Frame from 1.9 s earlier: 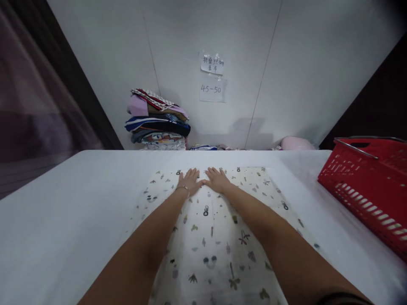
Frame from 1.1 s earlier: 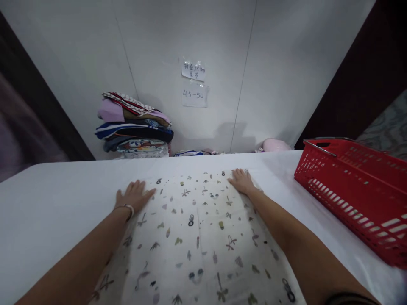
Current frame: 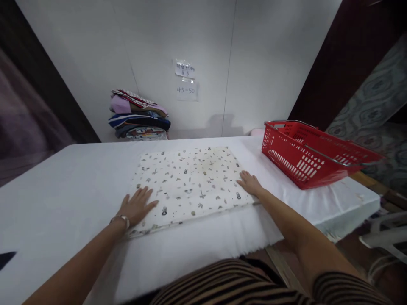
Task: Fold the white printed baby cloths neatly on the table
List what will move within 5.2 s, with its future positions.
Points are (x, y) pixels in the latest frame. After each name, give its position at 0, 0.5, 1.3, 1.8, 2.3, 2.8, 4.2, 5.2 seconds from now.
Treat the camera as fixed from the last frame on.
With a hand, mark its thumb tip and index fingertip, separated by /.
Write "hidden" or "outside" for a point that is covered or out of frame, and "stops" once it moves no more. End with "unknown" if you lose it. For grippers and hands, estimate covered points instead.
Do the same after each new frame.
left hand: (155, 198)/(152, 187) (187, 224)/(187, 214) (196, 219)/(196, 214) (201, 216)/(199, 215) (205, 217)/(203, 213) (209, 212)/(206, 212) (196, 212)/(202, 206) (202, 213)/(206, 212)
right hand: (236, 179)/(238, 172) (228, 209)/(223, 204) (218, 211)/(214, 209) (218, 209)/(216, 209) (218, 210)/(216, 209) (218, 209)/(216, 208) (215, 215)/(214, 210) (221, 209)/(216, 205)

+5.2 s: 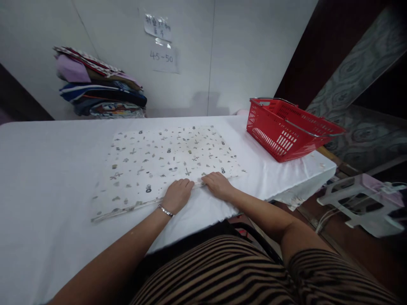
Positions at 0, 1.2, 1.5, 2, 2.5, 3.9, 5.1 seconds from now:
left hand: (189, 188)/(192, 187) (192, 186)/(196, 186) (207, 180)/(211, 180) (210, 181)/(212, 181) (212, 182)/(214, 182) (155, 199)/(158, 197) (93, 224)/(111, 212)
right hand: (207, 184)/(202, 181) (236, 173)/(234, 173) (237, 173)/(233, 172) (242, 173)/(237, 171) (246, 173)/(242, 172) (218, 186)/(216, 184) (215, 186)/(214, 190)

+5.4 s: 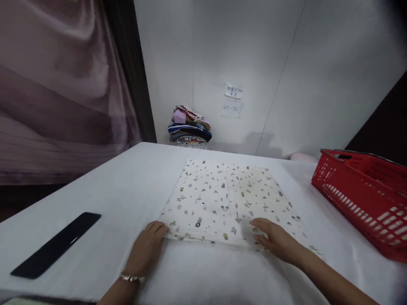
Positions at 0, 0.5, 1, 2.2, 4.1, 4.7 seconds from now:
left hand: (159, 236)/(170, 232) (158, 238)/(169, 235) (167, 197)/(169, 199) (179, 189)/(177, 190) (189, 163)/(187, 162) (187, 162)/(186, 161)
right hand: (256, 237)/(248, 225) (228, 219)/(225, 204) (219, 204)/(219, 193) stops

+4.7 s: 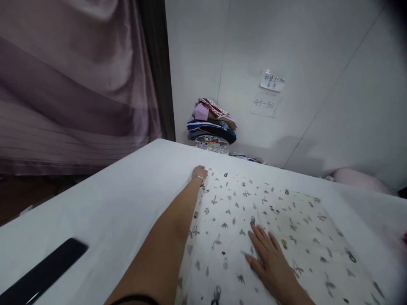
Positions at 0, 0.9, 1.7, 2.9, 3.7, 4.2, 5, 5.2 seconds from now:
left hand: (206, 171)/(205, 168) (220, 180)/(214, 172) (220, 181)/(213, 172) (220, 180)/(213, 171) (220, 179)/(213, 170) (208, 227)/(211, 212) outside/(268, 289) outside
right hand: (251, 258)/(249, 232) (267, 215)/(267, 198) (253, 191)/(253, 181) (278, 189)/(283, 183) (310, 210)/(314, 204) outside/(379, 287) outside outside

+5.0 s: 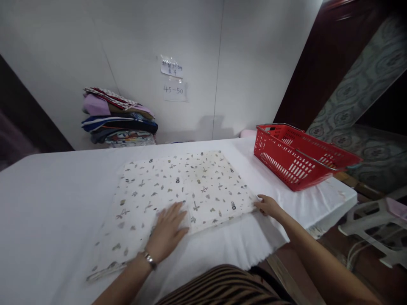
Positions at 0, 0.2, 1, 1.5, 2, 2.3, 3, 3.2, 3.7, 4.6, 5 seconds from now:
white printed baby cloth: (181, 193) (180, 193) (180, 193) (180, 196) (180, 195) (175, 198) (149, 210) (157, 211) (153, 207) (154, 204) (156, 203)
left hand: (185, 227)/(186, 212) (225, 222)/(226, 208) (241, 191)/(242, 188) (237, 194)/(238, 192) (214, 199)/(209, 199) (145, 222)/(143, 231) (89, 269)/(93, 278) (83, 267)/(92, 271) (91, 257)/(94, 268) (121, 198)/(113, 209) (118, 198)/(115, 201)
right hand: (254, 203)/(256, 196) (255, 198)/(254, 192) (240, 171)/(238, 172) (220, 153)/(219, 155) (211, 145)/(210, 142) (172, 134)/(172, 127) unknown

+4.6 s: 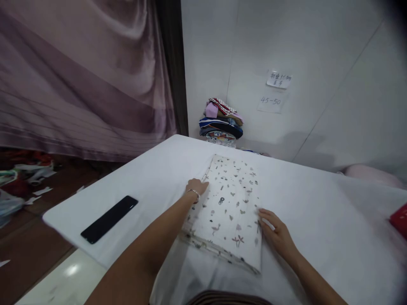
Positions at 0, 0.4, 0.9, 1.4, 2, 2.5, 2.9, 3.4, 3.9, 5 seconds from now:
white printed baby cloth: (229, 203) (230, 203) (229, 203) (229, 201) (229, 201) (229, 201) (229, 201) (230, 202) (269, 231) (270, 232)
left hand: (208, 183)/(201, 187) (206, 182)/(203, 182) (210, 174)/(205, 178) (206, 176)/(205, 174) (209, 175)/(206, 173) (208, 175)/(205, 173) (204, 187)/(199, 182) (198, 206)/(191, 199) (273, 300)/(267, 291) (246, 173)/(241, 171)
right hand: (262, 223)/(258, 216) (263, 226)/(263, 213) (261, 226)/(261, 214) (259, 219)/(262, 207) (251, 174)/(259, 169) (255, 171)/(258, 167) (252, 211)/(262, 199) (252, 246)/(260, 220) (344, 253)/(341, 236) (344, 253)/(358, 248)

